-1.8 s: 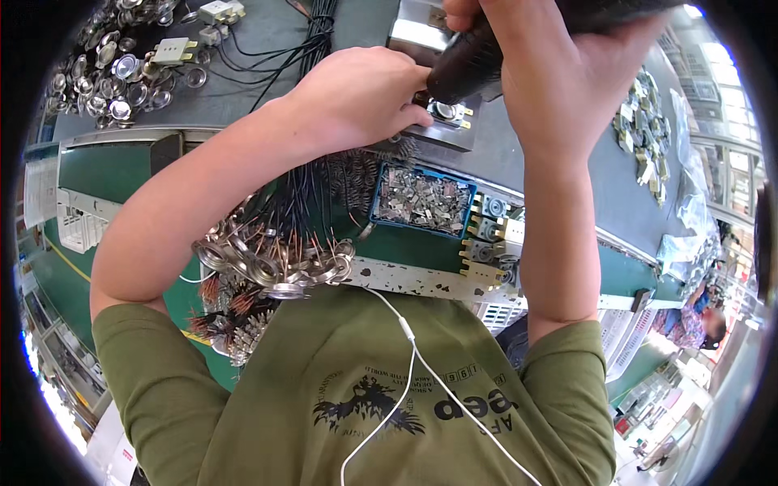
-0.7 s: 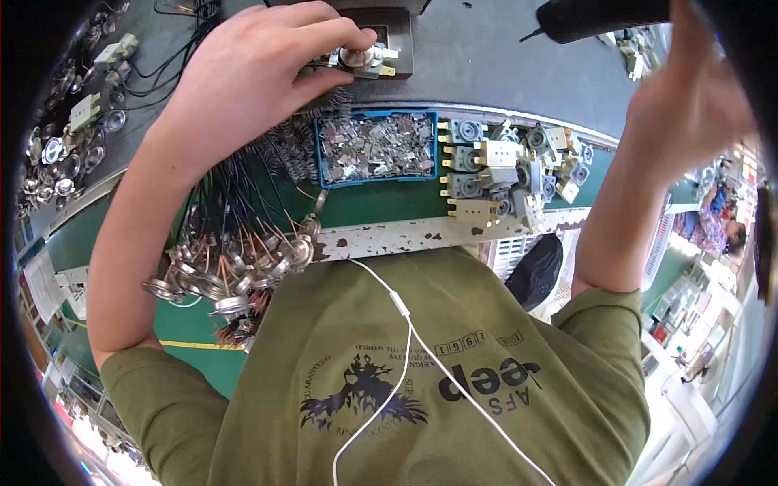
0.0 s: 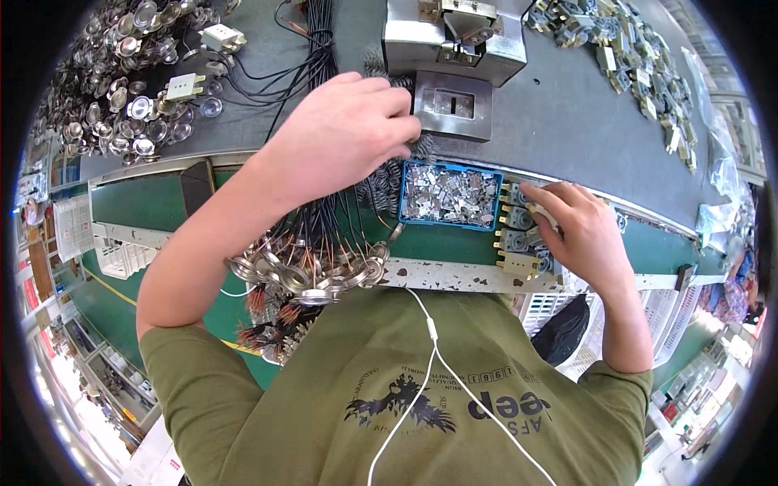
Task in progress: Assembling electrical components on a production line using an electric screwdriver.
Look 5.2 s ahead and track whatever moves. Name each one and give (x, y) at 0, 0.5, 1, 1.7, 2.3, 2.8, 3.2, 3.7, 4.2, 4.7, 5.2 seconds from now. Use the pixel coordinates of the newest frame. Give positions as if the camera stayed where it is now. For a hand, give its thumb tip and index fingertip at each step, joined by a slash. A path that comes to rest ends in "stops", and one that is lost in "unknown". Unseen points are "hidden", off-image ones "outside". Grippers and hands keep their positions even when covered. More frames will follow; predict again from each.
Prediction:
black electric screwdriver: (602, 52) (566, 19) stops
grey and cream switch body with brass tabs: (543, 213) (575, 167) (492, 138) (461, 103) stops
round metal capsule on black lead: (396, 232) (396, 232) (396, 232) (396, 232) (456, 237) hidden hidden hidden (524, 136) (494, 133) (529, 99)
small coil spring: hidden (385, 105) (308, 58) (299, 83) hidden hidden hidden hidden hidden hidden hidden
left hand: (399, 149)/(399, 138) (388, 121)/(392, 110) (335, 59)/(341, 40) (338, 92)/(359, 44) (346, 156)/(346, 144) (430, 94)/(437, 78) (448, 110)/(449, 100) (431, 166)/(449, 144) (435, 142)/(436, 121) (418, 131)/(420, 113) (452, 141)/(439, 133)
right hand: (543, 218)/(528, 188) (605, 159)/(576, 113) (486, 156)/(475, 110) (450, 169)/(434, 147) (411, 157)/(400, 168) (501, 184)/(488, 145) (475, 209)/(465, 167) (489, 215)/(464, 176) (512, 159)/(518, 108) (503, 134)/(474, 108) (562, 109)/(539, 75)

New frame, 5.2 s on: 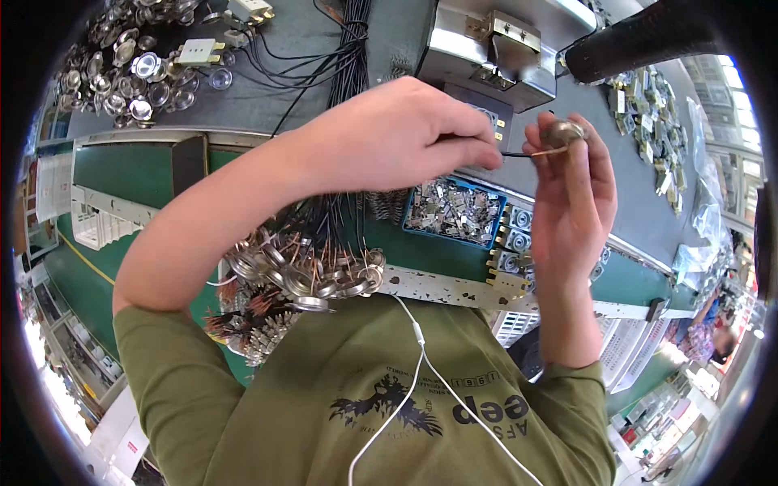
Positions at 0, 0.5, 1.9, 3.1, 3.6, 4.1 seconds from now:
black electric screwdriver: (638, 40) (638, 40) (626, 59) (666, 38) (652, 26) outside
round metal capsule on black lead: (563, 135) (513, 168) (475, 117) (481, 123) stops
left hand: (477, 157)/(463, 147) (446, 154)/(449, 139) (459, 132)/(471, 106) stops
right hand: (582, 146)/(565, 110) (507, 184)/(503, 141) unknown

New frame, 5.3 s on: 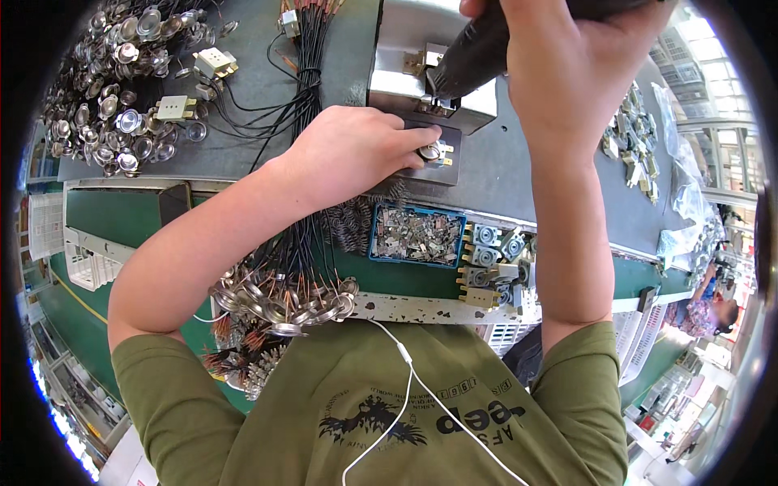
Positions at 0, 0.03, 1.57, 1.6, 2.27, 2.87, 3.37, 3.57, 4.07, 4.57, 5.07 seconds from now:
black electric screwdriver: (511, 30) (513, 29) (533, 94) (533, 94) (602, 69) (600, 47) (558, 14) (536, 20) (553, 23) (577, 78) (553, 76)
left hand: (415, 167)/(424, 140) (414, 168)/(423, 141) (413, 161)/(424, 136) (413, 160)/(425, 136) (420, 254)/(425, 242) (419, 253)/(421, 238) (416, 234)/(429, 232) (412, 227)/(427, 225) (407, 156)/(410, 143) (413, 165)/(408, 150) (399, 161)/(398, 156)
right hand: outside outside (514, 48)/(521, 26) (525, 51)/(529, 28) (677, 44)/(668, 21) outside outside outside outside outside (465, 25)/outside

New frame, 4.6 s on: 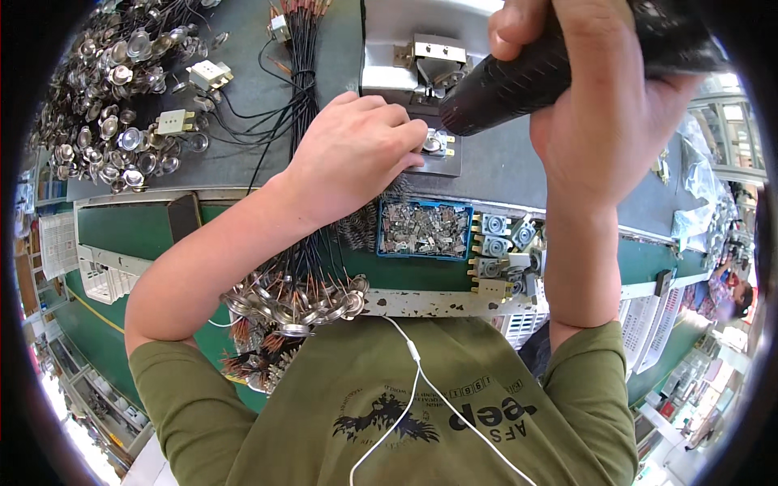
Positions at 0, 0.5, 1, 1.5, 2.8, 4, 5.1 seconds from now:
black electric screwdriver: (571, 58) (549, 60) (450, 85) (479, 59) hidden (519, 36) (519, 36)
grey and cream switch body with brass tabs: (435, 143) (435, 143) (435, 143) (435, 143) (430, 153) (234, 60) (234, 60)
grey and cream switch body with brass tabs: hidden hidden hidden hidden hidden (478, 146) (428, 142)
round metal capsule on black lead: (433, 141) (433, 141) (433, 141) (433, 141) (428, 156) hidden hidden
small coil spring: hidden hidden hidden hidden hidden (349, 109) (369, 112)
left hand: (414, 162)/(407, 146) (399, 159)/(397, 154) (404, 154)/(399, 146) (411, 156)/(404, 133) (413, 158)/(436, 136) (326, 116)/(336, 102) (351, 129)/(365, 103)
right hand: outside (436, 15)/outside outside outside (578, 218)/(598, 171) (479, 170)/(474, 108) (375, 130)/(376, 99)

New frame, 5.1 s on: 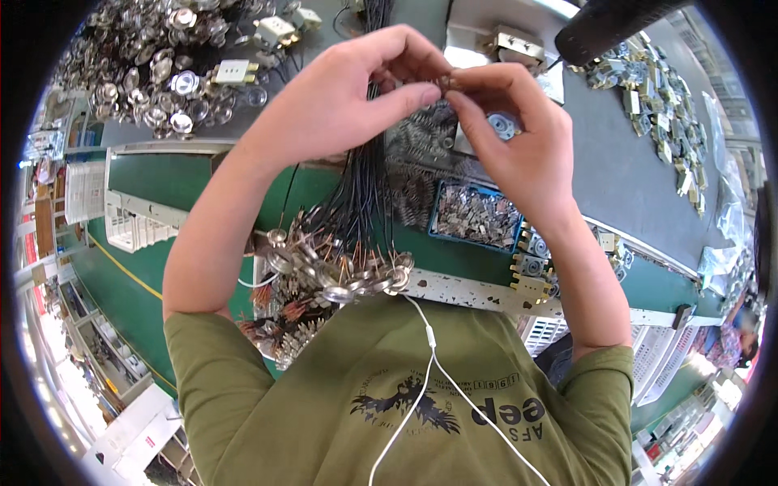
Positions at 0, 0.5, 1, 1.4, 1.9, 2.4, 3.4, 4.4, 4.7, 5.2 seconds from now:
bundle of black leads with metal capsules: (362, 194) (362, 194) (362, 194) (362, 194) (320, 182) (314, 176) (313, 192) (361, 211) stops
left hand: (425, 97)/(441, 75) (406, 91)/(421, 77) (348, 156)/(359, 144) (359, 129)/(362, 124) (335, 139)/(293, 142) (324, 137)/(287, 142) (340, 142)/(303, 141) (473, 123)/(481, 110) (469, 117)/(471, 103) (473, 122)/(475, 113)
right hand: (450, 102)/(454, 73) (438, 126)/(449, 136) (480, 191)/(474, 185) (406, 237)/(408, 191) (378, 221)/(375, 176) (349, 111)/(349, 119) (423, 207)/(410, 180) (524, 206)/(504, 153) (509, 154)/(508, 125) (528, 185)/(521, 156)

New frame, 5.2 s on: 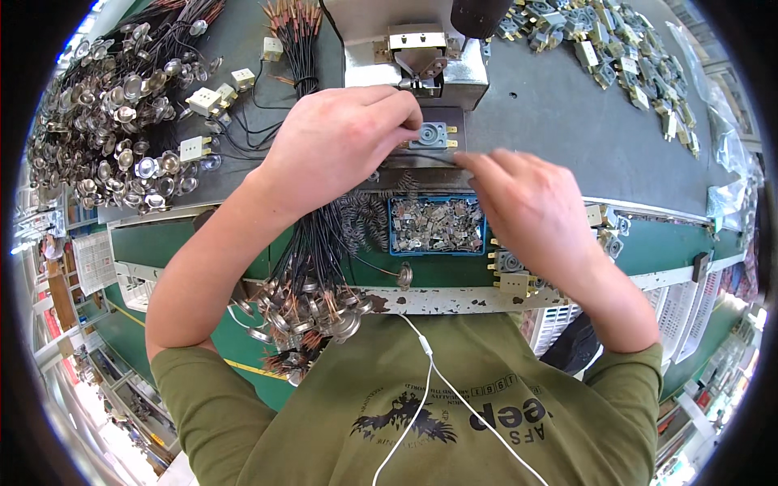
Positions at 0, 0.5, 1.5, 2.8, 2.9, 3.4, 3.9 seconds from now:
round metal capsule on black lead: hidden hidden (488, 169) (450, 158) (463, 140) (447, 172) (442, 183)
left hand: (405, 136)/(404, 127) (416, 137)/(417, 129) (404, 180)/(409, 158) (378, 180)/(377, 172) (394, 180)/(381, 170) (408, 193)/(381, 179) (406, 200)/(387, 184)
right hand: (483, 183)/(466, 156) (498, 221)/(473, 184) (489, 175)/(464, 148) (449, 171)/(435, 155) (448, 164)/(434, 132) (451, 197)/(432, 151) (453, 201)/(428, 168)

